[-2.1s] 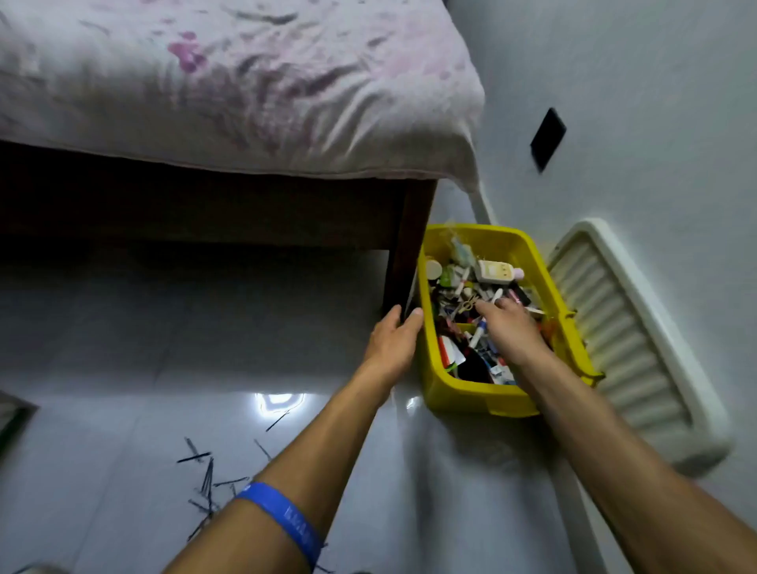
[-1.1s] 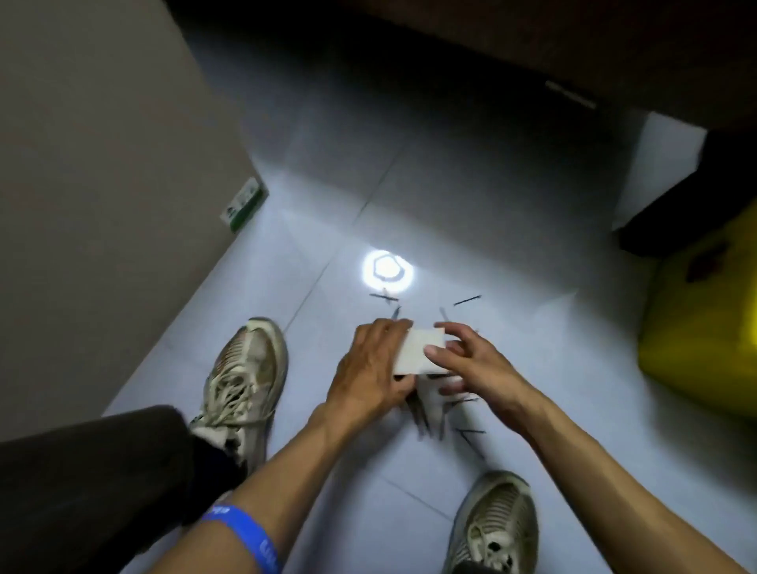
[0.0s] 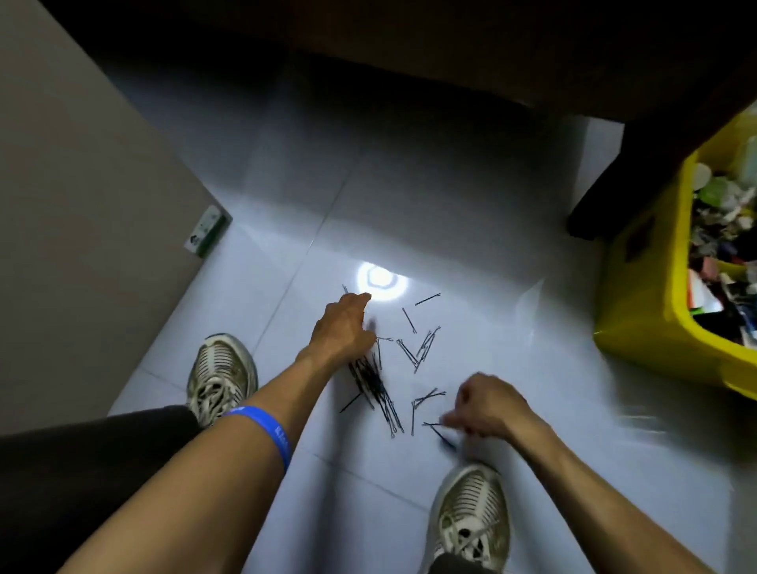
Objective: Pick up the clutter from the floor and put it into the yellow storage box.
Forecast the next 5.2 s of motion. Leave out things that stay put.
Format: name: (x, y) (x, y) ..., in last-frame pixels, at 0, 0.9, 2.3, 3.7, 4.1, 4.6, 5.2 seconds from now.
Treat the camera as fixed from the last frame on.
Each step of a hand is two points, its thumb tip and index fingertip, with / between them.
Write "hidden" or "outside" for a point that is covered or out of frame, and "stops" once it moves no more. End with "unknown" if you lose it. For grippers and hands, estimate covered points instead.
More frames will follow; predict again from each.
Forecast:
bunch of black hairpins: (376, 385) (369, 374) (380, 370) (385, 349) (400, 338) (669, 312) hidden
left hand: (368, 329)/(363, 292) (355, 346)/(362, 329) (350, 394)/(351, 377) (343, 373)/(346, 358) (351, 366)/(355, 353) (554, 301)/(566, 290) (536, 277)/(542, 267)
right hand: (443, 421)/(458, 417) (406, 336)/(410, 329) (411, 355)/(409, 334) (402, 360)/(395, 356) (403, 346)/(400, 351) (660, 297)/(665, 294) (682, 283)/(680, 265)

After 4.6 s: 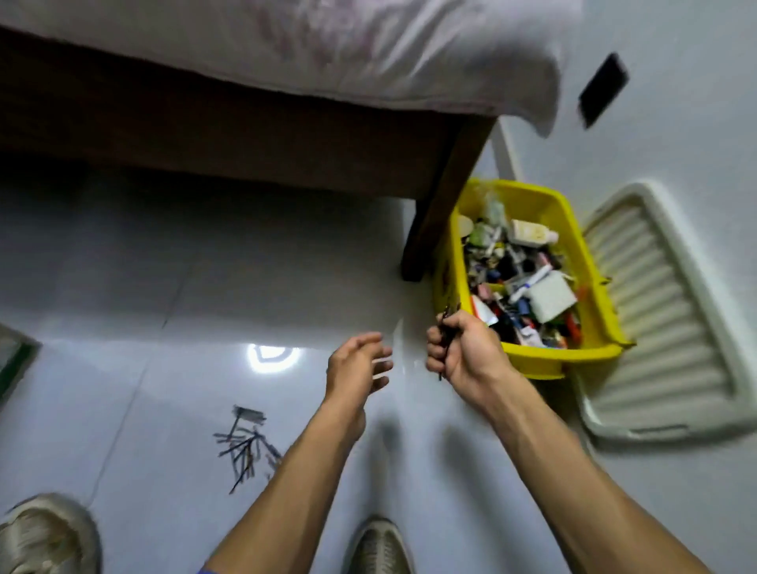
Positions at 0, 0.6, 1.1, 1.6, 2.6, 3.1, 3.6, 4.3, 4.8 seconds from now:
bunch of black hairpins: (246, 438) (246, 438) (252, 434) (250, 460) (254, 475) (252, 469) (240, 471) (257, 426) (497, 294)
left hand: (376, 350)/(382, 338) (356, 335)/(361, 324) (231, 433)/(240, 398) (221, 498)/(225, 457) (225, 524)/(234, 486) (212, 495)/(223, 467) (206, 493)/(215, 466) (202, 466)/(209, 441) (399, 322)/(405, 310)
right hand: (442, 327)/(441, 325) (452, 312)/(445, 300) (283, 514)/(295, 489) (294, 510)/(292, 490) (263, 532)/(267, 493) (256, 504)/(265, 439) (273, 479)/(270, 472) (262, 430)/(268, 441) (497, 278)/(501, 283)

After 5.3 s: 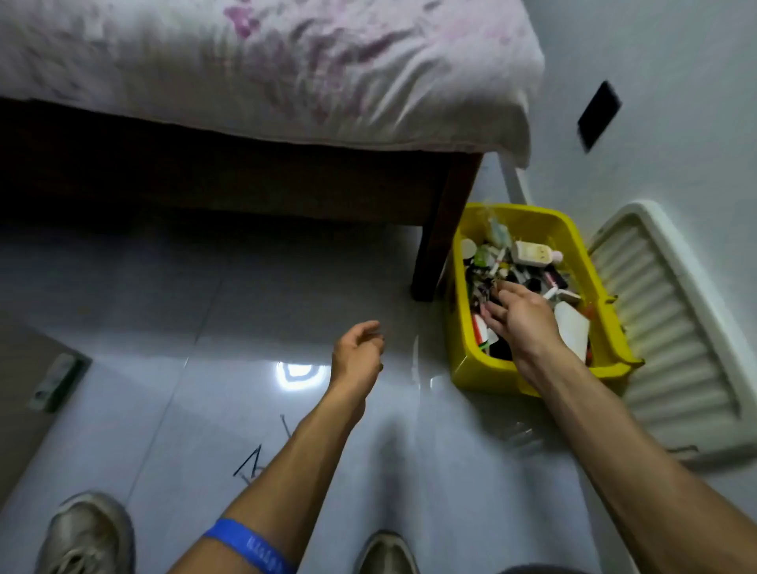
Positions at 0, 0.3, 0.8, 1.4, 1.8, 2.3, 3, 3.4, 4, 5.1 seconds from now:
bunch of black hairpins: (252, 464) (252, 464) (254, 490) (267, 493) (268, 505) (273, 503) (266, 501) (269, 502) (257, 502) (290, 478)
left hand: (367, 349)/(371, 329) (259, 435)/(263, 414) (257, 501)/(261, 479) (236, 522)/(248, 491) (265, 535)/(269, 473) (274, 519)/(279, 479) (255, 529)/(259, 497) (260, 523)/(260, 493) (234, 520)/(240, 498) (253, 518)/(264, 506)
right hand: (486, 303)/(475, 291) (330, 431)/(325, 426) (277, 481)/(275, 479) (300, 503)/(305, 486) (303, 509)/(303, 505) (285, 513)/(287, 476) (299, 497)/(296, 490) (293, 511)/(287, 488) (296, 510)/(294, 512) (300, 491)/(309, 502)

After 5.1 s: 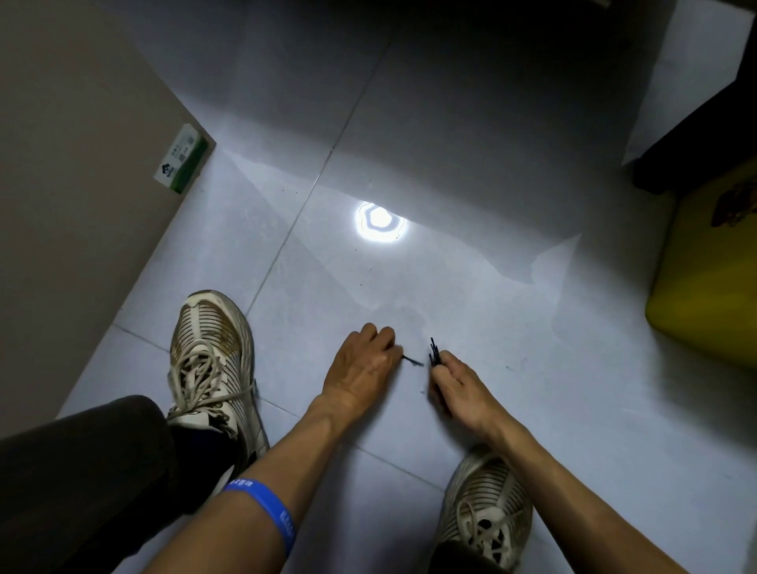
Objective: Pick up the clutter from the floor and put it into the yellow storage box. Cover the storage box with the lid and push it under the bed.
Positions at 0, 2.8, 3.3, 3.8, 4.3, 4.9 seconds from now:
yellow storage box: (706, 266) (691, 312) (535, 213) (511, 189) (509, 189) (514, 207)
left hand: (374, 370)/(387, 364) (648, 414)/(637, 368) (582, 320)/(551, 295) (540, 309)/(516, 283) (552, 310)/(528, 273) (532, 253)/(506, 181)
right hand: (435, 369)/(439, 382) (739, 529)/(727, 488) outside (655, 336)/(664, 313) outside unknown

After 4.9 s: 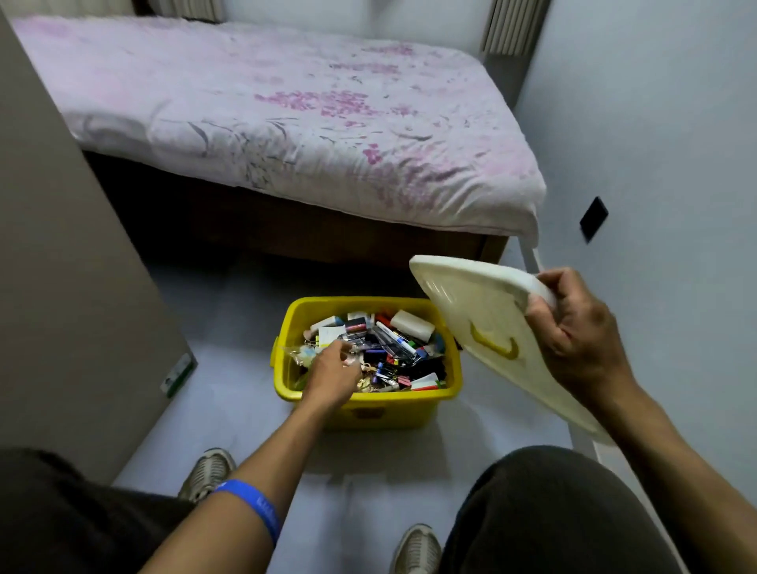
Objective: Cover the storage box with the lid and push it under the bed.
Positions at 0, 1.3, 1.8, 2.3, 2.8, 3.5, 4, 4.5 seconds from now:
yellow storage box: (367, 361) (367, 361) (367, 361) (367, 361) (367, 361) (368, 350) (370, 304) (372, 292)
white ribbed lid with yellow handle: (503, 337) (368, 339) (369, 340) (367, 345) (367, 344) (368, 333) (375, 281) (375, 277)
left hand: (357, 359)/(347, 341) (286, 348)/(279, 339) (285, 347)/(273, 341) (378, 365)/(375, 346) (377, 365)/(374, 346) (289, 374)/(290, 368) (313, 277)/(311, 277) (317, 268)/(319, 269)
right hand: (528, 288)/(528, 283) (376, 360)/(382, 335) (375, 360)/(381, 335) (424, 350)/(427, 330) (441, 348)/(455, 348) (450, 379)/(443, 384) (435, 296)/(430, 301) (434, 289)/(431, 286)

